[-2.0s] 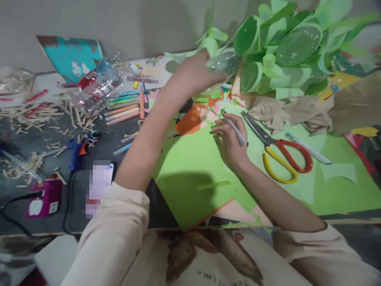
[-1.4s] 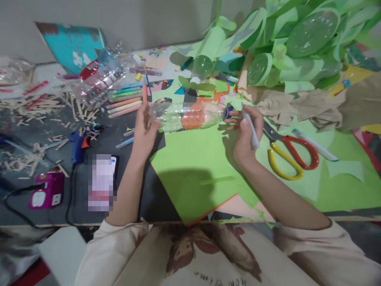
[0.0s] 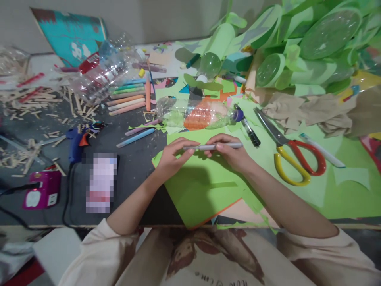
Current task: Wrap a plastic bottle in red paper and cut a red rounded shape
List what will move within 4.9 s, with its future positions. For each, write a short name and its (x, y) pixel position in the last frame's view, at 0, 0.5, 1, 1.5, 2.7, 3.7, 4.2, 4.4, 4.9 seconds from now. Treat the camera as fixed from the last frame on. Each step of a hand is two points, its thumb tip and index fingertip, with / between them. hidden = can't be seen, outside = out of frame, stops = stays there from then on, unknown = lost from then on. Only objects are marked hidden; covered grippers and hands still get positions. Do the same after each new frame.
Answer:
gray marker: (213, 146) (206, 157) (169, 131) (161, 129) stops
pale green paper sheet: (269, 164) (269, 164) (269, 164) (269, 164) (246, 152) (247, 149) (287, 87) (287, 91) (251, 151)
large bright green paper sheet: (351, 189) (351, 189) (351, 189) (351, 189) (351, 189) (351, 189) (315, 128) (323, 143) (352, 197)
left hand: (195, 149)/(198, 147) (196, 162)/(195, 154) (163, 133)/(166, 130) (202, 176)/(204, 152) (219, 162)/(220, 159) (222, 140)/(222, 124) (224, 177)/(231, 157) (215, 176)/(222, 156) (214, 153)/(222, 142)
right hand: (214, 146)/(208, 146) (205, 160)/(203, 157) (206, 150)/(204, 141) (232, 161)/(228, 148) (249, 175)/(242, 159) (257, 160)/(249, 147) (276, 156)/(272, 136) (280, 162)/(270, 146) (255, 198)/(246, 175)

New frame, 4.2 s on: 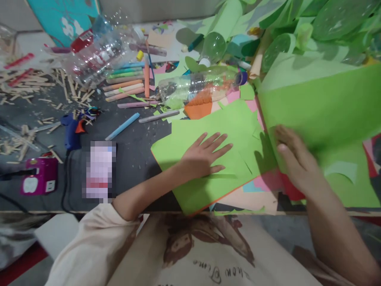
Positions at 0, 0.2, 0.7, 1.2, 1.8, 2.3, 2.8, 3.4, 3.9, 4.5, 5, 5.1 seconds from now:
red paper sheet: (291, 186) (291, 186) (291, 186) (291, 186) (291, 186) (264, 166) (272, 175) (181, 150) (191, 149) (200, 149) (201, 154) (201, 153)
pale green paper sheet: (295, 68) (295, 69) (253, 137) (256, 136) (307, 107) (258, 115) (258, 128) (247, 133) (264, 140) stops
large bright green paper sheet: (318, 115) (327, 128) (349, 175) stops
left hand: (223, 166)/(230, 147) (214, 165)/(222, 146) (214, 139)/(222, 128) (246, 174)/(247, 172) (245, 153)/(247, 137) (256, 133)/(261, 141) (255, 140)/(260, 146) (147, 140)/(142, 132) unknown
right hand: (276, 145)/(273, 125) (281, 150)/(270, 134) (253, 186)/(245, 164) (275, 163)/(267, 154) (307, 152)/(306, 160) (269, 161)/(271, 144) (285, 164)/(271, 146) (246, 172)/(247, 149) (229, 170)/(221, 159) (248, 145)/(260, 127) (221, 118)/(211, 111) (220, 128)/(209, 122)

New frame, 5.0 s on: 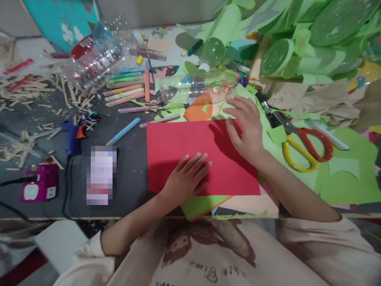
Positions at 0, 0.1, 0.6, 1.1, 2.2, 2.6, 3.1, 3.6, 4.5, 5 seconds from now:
red paper sheet: (202, 157) (202, 157) (201, 156) (202, 155) (201, 157) (200, 154) (202, 154) (203, 148) stops
left hand: (205, 181)/(209, 164) (205, 180)/(209, 163) (163, 190)/(176, 182) (159, 192)/(159, 190) (153, 195)/(158, 195) (153, 167)/(153, 170) (158, 154)/(158, 153) (185, 169)/(186, 150) (184, 170)/(185, 151) (178, 165)/(180, 148)
right hand: (223, 123)/(212, 115) (222, 133)/(210, 127) (210, 155)/(203, 139) (210, 154)/(202, 138) (227, 187)/(220, 183) (231, 158)/(228, 159) (208, 167)/(200, 154) (209, 159)/(203, 146) stops

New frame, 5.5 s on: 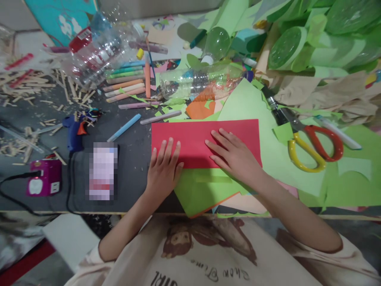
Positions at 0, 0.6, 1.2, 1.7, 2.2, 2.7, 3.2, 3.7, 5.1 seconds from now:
red paper sheet: (205, 145) (206, 145) (206, 145) (206, 144) (205, 145) (207, 145) (205, 145) (206, 146) (209, 137)
left hand: (180, 163)/(180, 145) (180, 164)/(180, 144) (181, 164)/(179, 144) (181, 163)/(178, 144) (181, 164)/(179, 144) (202, 183)/(209, 168) (173, 191)/(174, 170) (160, 189)/(160, 171) outside
right hand: (211, 155)/(204, 143) (212, 156)/(205, 143) (211, 157)/(205, 144) (199, 181)/(191, 168) (254, 185)/(248, 170) (215, 190)/(209, 174) (253, 194)/(253, 168) (264, 191)/(257, 170) (261, 144)/(266, 144)

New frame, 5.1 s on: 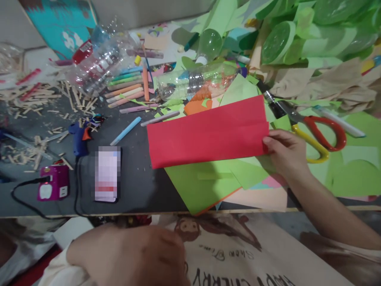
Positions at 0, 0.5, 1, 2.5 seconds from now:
red paper sheet: (208, 134) (210, 153) (221, 114) (212, 125)
right hand: (261, 138)/(266, 137) (251, 142)/(251, 146) (272, 128)/(272, 126) (233, 134)/(230, 133)

